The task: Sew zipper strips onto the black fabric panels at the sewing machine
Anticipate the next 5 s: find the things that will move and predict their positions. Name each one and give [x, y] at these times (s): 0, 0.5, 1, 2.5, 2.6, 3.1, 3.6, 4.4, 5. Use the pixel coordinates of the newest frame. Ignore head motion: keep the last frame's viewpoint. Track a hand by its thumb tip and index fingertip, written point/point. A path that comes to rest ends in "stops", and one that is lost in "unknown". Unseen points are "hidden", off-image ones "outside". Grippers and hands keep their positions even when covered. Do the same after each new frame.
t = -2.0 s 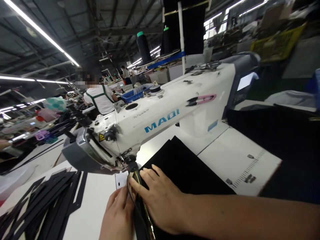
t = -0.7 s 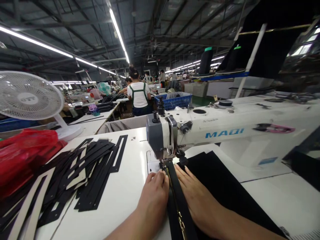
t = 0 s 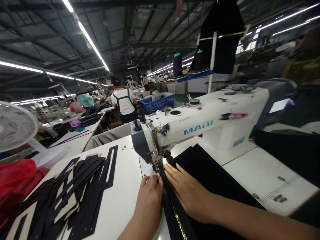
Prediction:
black fabric panel with gold zipper strip: [202, 190] [198, 184] [211, 194] [191, 166] [192, 166] [191, 166] [191, 171] [186, 163] [186, 158]
left hand: [158, 186]/[166, 179] [157, 186]/[166, 179] [160, 206]/[170, 191] [154, 187]/[157, 184] [154, 191]/[157, 195] [168, 205]/[173, 203] [161, 202]/[171, 194] [160, 189]/[167, 187] [160, 182]/[165, 182]
right hand: [171, 192]/[159, 174] [168, 187]/[156, 171] outside [165, 187]/[165, 183] [162, 180]/[161, 179] [163, 163]/[163, 169] [180, 204]/[173, 205] [178, 197]/[169, 193] [172, 179]/[162, 176]

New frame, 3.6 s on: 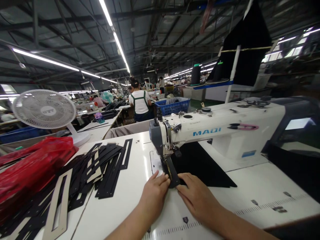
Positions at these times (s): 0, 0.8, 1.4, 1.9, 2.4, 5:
black fabric panel with gold zipper strip: [195, 166] [192, 160] [192, 156] [192, 154] [192, 154] [192, 174]
left hand: [166, 185]/[175, 181] [167, 176]/[172, 175] [167, 171]/[171, 172] [165, 166]/[167, 168] [164, 166]/[167, 167] [187, 200]/[203, 194]
right hand: [182, 189]/[175, 189] [180, 185]/[173, 181] [177, 171]/[169, 168] [173, 164]/[168, 166] [173, 164]/[167, 165] unknown

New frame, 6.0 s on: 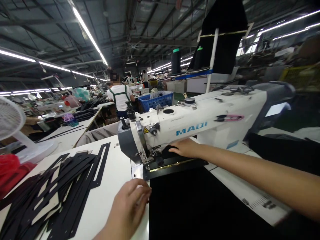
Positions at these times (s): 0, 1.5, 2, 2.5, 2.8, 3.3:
black fabric panel with gold zipper strip: hidden [193, 202] [191, 214] [192, 209] [190, 202] [180, 191]
left hand: [149, 194]/[155, 190] [148, 179]/[150, 180] [149, 179]/[150, 179] [148, 177]/[150, 178] [148, 176]/[149, 178] [147, 174]/[148, 177]

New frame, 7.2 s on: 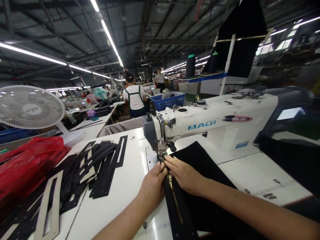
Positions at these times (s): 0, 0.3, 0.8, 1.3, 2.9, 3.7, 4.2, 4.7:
black fabric panel with gold zipper strip: [200, 190] [197, 184] [202, 179] [201, 179] [189, 160] [187, 156] stops
left hand: [162, 180]/[171, 169] [163, 175]/[170, 166] [162, 189]/[171, 179] [162, 187]/[171, 179] [159, 180]/[167, 172] [154, 172]/[160, 170] [163, 178]/[170, 180] [162, 176]/[167, 175]
right hand: [171, 171]/[163, 163] [171, 167]/[163, 163] [178, 191]/[174, 190] [185, 221]/[171, 200] unknown

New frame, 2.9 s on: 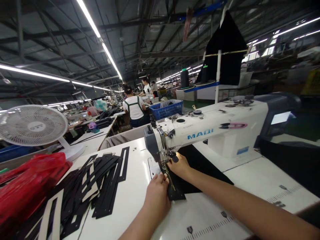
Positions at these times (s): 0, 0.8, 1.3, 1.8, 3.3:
black fabric panel with gold zipper strip: [194, 170] [192, 166] [192, 167] [192, 166] [189, 158]
left hand: [165, 193]/[173, 184] [160, 185]/[165, 182] [169, 191]/[176, 193] [168, 190]/[173, 188] [164, 173]/[167, 174]

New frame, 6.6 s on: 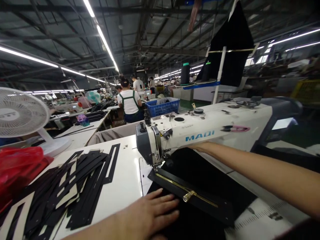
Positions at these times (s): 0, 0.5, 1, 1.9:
black fabric panel with gold zipper strip: [198, 197] [194, 191] [196, 195] [199, 203]
left hand: [171, 238]/[185, 217] [179, 221]/[190, 208] [162, 201]/[163, 183] [156, 176]/[158, 178]

